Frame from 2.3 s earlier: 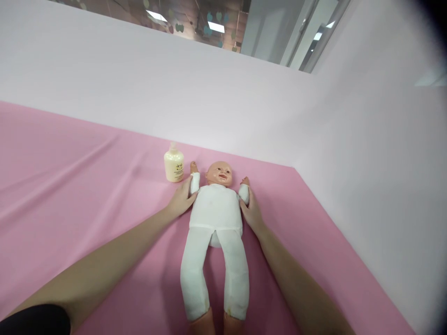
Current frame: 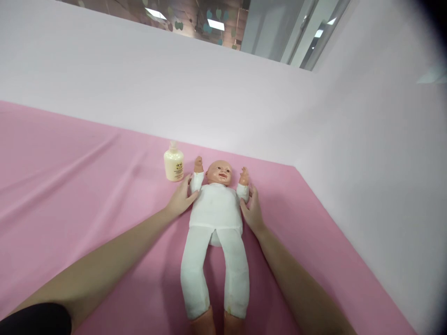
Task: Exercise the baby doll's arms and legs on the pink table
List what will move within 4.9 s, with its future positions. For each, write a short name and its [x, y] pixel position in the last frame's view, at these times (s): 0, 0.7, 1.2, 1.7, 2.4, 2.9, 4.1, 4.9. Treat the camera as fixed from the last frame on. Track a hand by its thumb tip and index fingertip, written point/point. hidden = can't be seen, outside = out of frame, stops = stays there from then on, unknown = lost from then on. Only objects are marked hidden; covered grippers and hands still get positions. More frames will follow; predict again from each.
left hand: [199, 190]/[193, 172] [201, 192]/[201, 185] [198, 192]/[194, 173] [197, 191]/[196, 177] [196, 191]/[195, 179] [199, 191]/[189, 171] [197, 189]/[188, 170] [197, 190]/[196, 178]
right hand: [242, 198]/[251, 183] [241, 199]/[246, 183] [243, 198]/[249, 182] [243, 197]/[245, 188] [242, 197]/[242, 190] [242, 197]/[257, 184] [244, 196]/[254, 182] [244, 197]/[242, 191]

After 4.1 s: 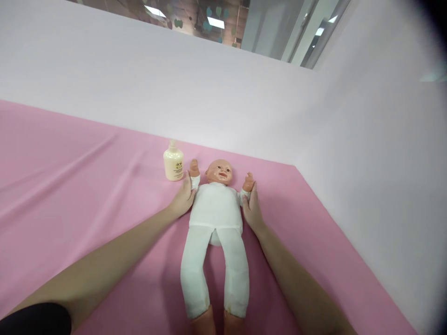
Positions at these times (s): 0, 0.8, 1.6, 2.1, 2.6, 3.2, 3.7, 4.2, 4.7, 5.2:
left hand: [197, 188]/[188, 170] [197, 190]/[196, 178] [206, 209]/[208, 194] [203, 197]/[202, 179] [195, 192]/[197, 175] [199, 191]/[193, 172] [206, 207]/[207, 194] [204, 201]/[204, 189] [181, 176]/[178, 169] [170, 173]/[170, 171]
right hand: [244, 195]/[254, 181] [244, 197]/[242, 191] [230, 213]/[235, 201] [237, 202]/[244, 186] [240, 197]/[248, 183] [242, 196]/[256, 183] [232, 211]/[233, 202] [233, 206]/[239, 191] [254, 193]/[269, 184] [262, 194]/[279, 190]

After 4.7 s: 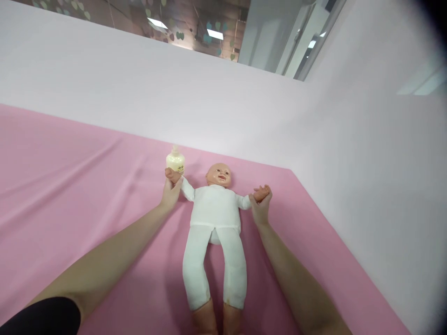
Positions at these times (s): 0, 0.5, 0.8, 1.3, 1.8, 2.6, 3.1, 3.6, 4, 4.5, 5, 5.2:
left hand: [183, 178]/[180, 172] [173, 175]/[172, 174] [175, 175]/[173, 173] [178, 176]/[176, 172] [178, 178]/[177, 173] [191, 187]/[189, 182] [199, 195]/[201, 185] [197, 203]/[212, 195] [199, 207]/[212, 196] stops
right hand: [251, 194]/[265, 186] [259, 195]/[275, 192] [260, 198]/[268, 193] [251, 213]/[263, 201] [241, 244]/[246, 227] [232, 293]/[223, 283] [248, 255]/[223, 254] [243, 221]/[227, 226] [245, 224]/[227, 224] [247, 227]/[229, 230] [244, 223]/[226, 224] [241, 221]/[224, 225]

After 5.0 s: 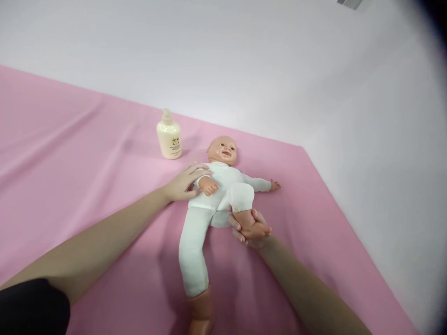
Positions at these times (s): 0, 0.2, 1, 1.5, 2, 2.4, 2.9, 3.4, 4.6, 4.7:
right hand: [251, 209]/[229, 210] [246, 207]/[226, 209] [248, 206]/[224, 211] [246, 210]/[221, 215] [246, 212]/[220, 215] [246, 213]/[220, 217] [245, 213]/[220, 216] [255, 238]/[230, 248] [266, 213]/[251, 226] [257, 205]/[245, 215]

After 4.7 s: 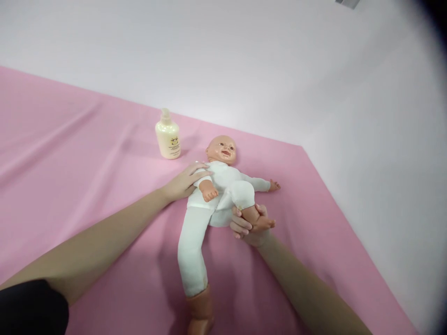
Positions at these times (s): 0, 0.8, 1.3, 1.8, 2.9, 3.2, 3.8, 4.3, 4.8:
left hand: [200, 181]/[213, 174] [201, 174]/[203, 165] [200, 179]/[212, 172] [199, 180]/[209, 170] [201, 179]/[209, 170] [193, 165]/[192, 159] [196, 171]/[199, 161] [200, 179]/[210, 172] [194, 168]/[195, 161]
right hand: [256, 204]/[243, 215] [256, 214]/[236, 222] [252, 208]/[234, 216] [259, 215]/[232, 215] [256, 212]/[235, 222] [255, 234]/[234, 245] [264, 229]/[237, 226] [251, 209]/[231, 212] [249, 242]/[226, 239]

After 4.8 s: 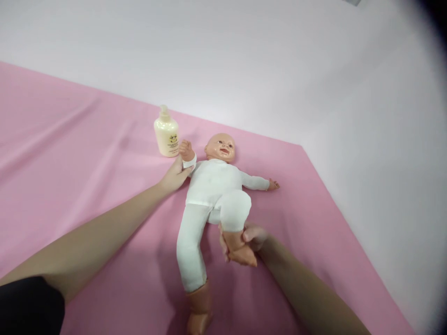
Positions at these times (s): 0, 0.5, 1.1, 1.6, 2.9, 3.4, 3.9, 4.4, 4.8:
left hand: [193, 165]/[193, 158] [194, 167]/[196, 158] [196, 175]/[207, 169] [191, 163]/[190, 158] [201, 180]/[205, 166] [183, 155]/[185, 151] [187, 157]/[184, 154] [182, 158]/[183, 150] [198, 179]/[203, 163]
right hand: [246, 238]/[223, 236] [250, 243]/[226, 243] [243, 211]/[228, 219] [251, 261]/[224, 264] [250, 209]/[229, 218] [261, 261]/[230, 268] unknown

